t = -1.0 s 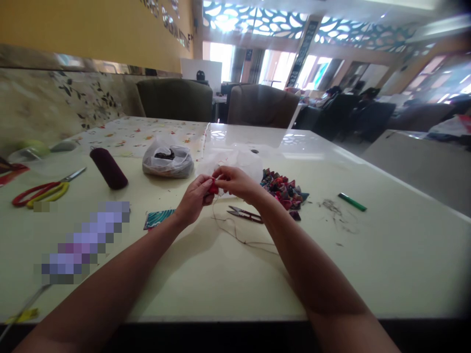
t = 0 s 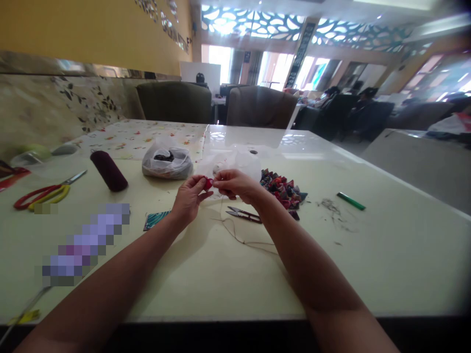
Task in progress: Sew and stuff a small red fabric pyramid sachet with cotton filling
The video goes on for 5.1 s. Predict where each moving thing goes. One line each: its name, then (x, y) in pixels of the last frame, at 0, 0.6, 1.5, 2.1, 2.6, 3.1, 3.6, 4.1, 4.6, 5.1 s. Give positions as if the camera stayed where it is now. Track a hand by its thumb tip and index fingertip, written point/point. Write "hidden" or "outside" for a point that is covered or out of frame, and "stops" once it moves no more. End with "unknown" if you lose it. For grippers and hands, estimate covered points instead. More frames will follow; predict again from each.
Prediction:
small red fabric sachet: (208, 183) (219, 194) (221, 194) (220, 194) (212, 203) (209, 203) (208, 204) (207, 207) (213, 206) (213, 208)
sewing needle with thread: (226, 220) (237, 222) (225, 220) (223, 219) (220, 218) (216, 218) (217, 218) (219, 218) (220, 219) (223, 219)
left hand: (209, 177)/(204, 179) (222, 187)/(219, 188) (224, 190)/(218, 188) (226, 192)/(219, 191) (217, 200)/(210, 200) (212, 206)/(209, 205) (214, 209)/(208, 200) (214, 211)/(207, 197) (212, 208)/(209, 207) (215, 210)/(211, 214)
right hand: (212, 184)/(217, 186) (224, 170)/(231, 172) (219, 195)/(217, 196) (220, 195)/(219, 200) (213, 204)/(216, 210) (213, 206)/(212, 211) (216, 203)/(211, 204) (211, 209)/(207, 211) (219, 206)/(213, 213) (218, 205)/(213, 200)

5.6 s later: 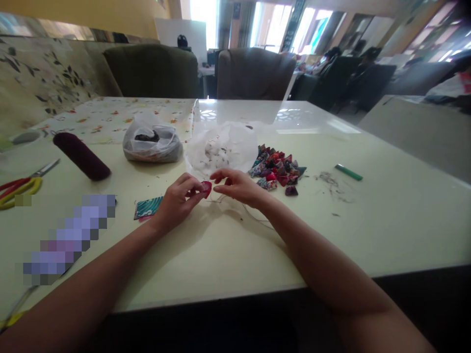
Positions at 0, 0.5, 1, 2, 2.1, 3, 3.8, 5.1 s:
small red fabric sachet: (206, 188) (202, 187) (206, 190) (209, 197) (210, 194) (201, 186) (202, 186) (208, 191)
sewing needle with thread: (219, 200) (217, 200) (220, 199) (225, 208) (225, 207) (211, 200) (212, 199) hidden
left hand: (207, 192)/(205, 194) (204, 190)/(200, 193) (207, 194)/(203, 195) (211, 196)/(207, 194) (207, 188)/(204, 183) (198, 183)/(200, 182) (200, 183)/(201, 184) (206, 191)/(207, 182)
right hand: (214, 188)/(212, 184) (221, 187)/(222, 188) (215, 182)/(220, 186) (210, 193)/(208, 198) (210, 189)/(210, 193) (209, 187)/(203, 186) (208, 189)/(202, 188) (212, 187)/(212, 195)

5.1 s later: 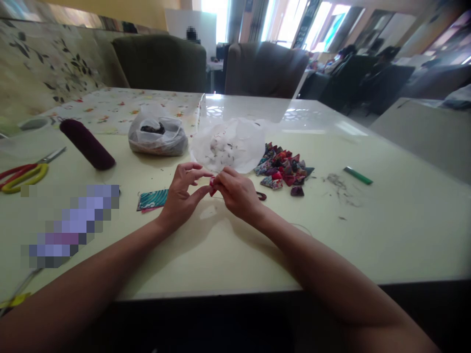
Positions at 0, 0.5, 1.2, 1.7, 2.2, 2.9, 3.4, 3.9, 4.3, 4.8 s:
left hand: (211, 186)/(212, 176) (210, 187)/(211, 183) (210, 186)/(206, 191) stops
right hand: (217, 183)/(216, 190) (216, 184)/(216, 192) (214, 187)/(217, 192) (214, 186)/(217, 192) (215, 187)/(217, 191) (213, 186)/(215, 192) (216, 185)/(218, 190) (217, 186)/(218, 191) (221, 177)/(219, 179) (214, 185)/(212, 189)

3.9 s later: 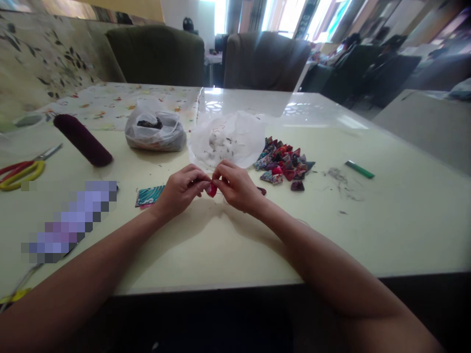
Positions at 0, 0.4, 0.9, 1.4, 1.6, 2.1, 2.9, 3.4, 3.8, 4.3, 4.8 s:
small red fabric sachet: (211, 188) (210, 183) (210, 187) (209, 186) (209, 187) (209, 181) (207, 176) (205, 176) (207, 181) (184, 159) (167, 148)
dark-handled thread snips: (261, 190) (261, 190) (261, 190) (261, 190) (261, 190) (261, 190) (261, 190) (261, 190) (261, 190) (240, 184) (247, 179)
left hand: (209, 183)/(210, 185) (207, 181)/(208, 185) (208, 181)/(207, 184) (207, 182)/(206, 185) (208, 182)/(207, 185) (209, 183)/(208, 182) (208, 180)/(208, 178) (205, 178)/(203, 180) (208, 183)/(208, 186) (185, 159)/(183, 161) (167, 149)/(165, 148)
right hand: (215, 181)/(216, 186) (219, 171)/(217, 174) (212, 180)/(210, 184) (212, 182)/(210, 190) (210, 184)/(210, 192) (212, 179)/(211, 186) (213, 177)/(212, 184) (215, 175)/(219, 182) (222, 167)/(226, 172) (247, 188)/(245, 185) (253, 181)/(249, 185)

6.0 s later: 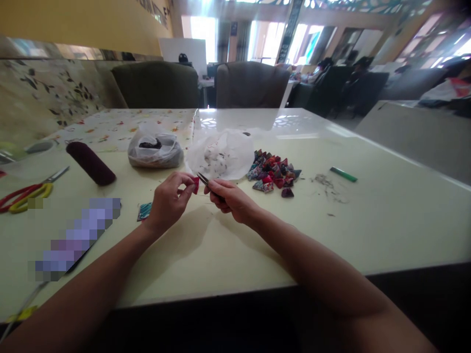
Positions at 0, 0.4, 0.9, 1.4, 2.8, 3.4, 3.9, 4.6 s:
small red fabric sachet: (194, 184) (194, 185) (194, 185) (195, 185) (203, 190) (207, 200) (208, 207) (207, 214)
dark-handled thread snips: (210, 187) (210, 185) (210, 185) (210, 186) (228, 197) hidden hidden hidden
sewing needle with thread: (210, 201) (211, 201) (210, 201) (211, 200) (216, 199) (222, 200) (228, 211) (241, 218)
left hand: (194, 185)/(194, 187) (195, 186)/(195, 189) (194, 186)/(195, 189) (195, 186)/(195, 189) (202, 191)/(201, 192) (200, 198)/(200, 197) (199, 203)/(200, 204) (199, 210)/(198, 211)
right hand: (206, 181)/(209, 193) (206, 184)/(211, 192) (206, 185)/(213, 193) (206, 186)/(213, 194) (215, 183)/(211, 183) (212, 190)/(208, 189) (213, 199)/(206, 198) (214, 208)/(213, 211)

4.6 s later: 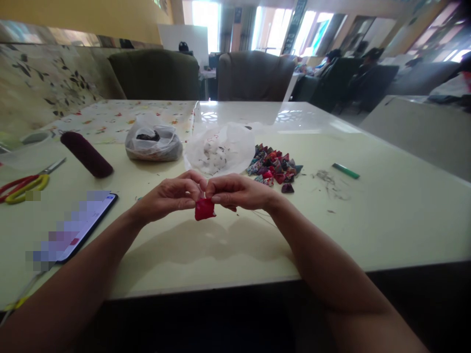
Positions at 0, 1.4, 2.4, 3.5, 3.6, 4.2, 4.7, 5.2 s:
small red fabric sachet: (205, 208) (202, 191) (201, 192) (200, 197) (201, 197) (202, 196) (199, 188) (199, 191)
sewing needle with thread: (239, 213) (217, 195) (217, 197) hidden hidden hidden (213, 195) (215, 198)
left hand: (196, 203)/(195, 205) (196, 189)/(196, 190) (198, 188)/(196, 188) (199, 190)/(197, 195) (200, 190)/(198, 196) (201, 191)/(200, 196) (196, 187)/(191, 189) (195, 187)/(189, 190)
right hand: (211, 201)/(211, 205) (205, 183)/(203, 181) (204, 187)/(203, 191) (202, 193)/(215, 199) (205, 192)/(216, 197) (206, 191)/(215, 197) (209, 181)/(209, 182) (206, 185)/(203, 181)

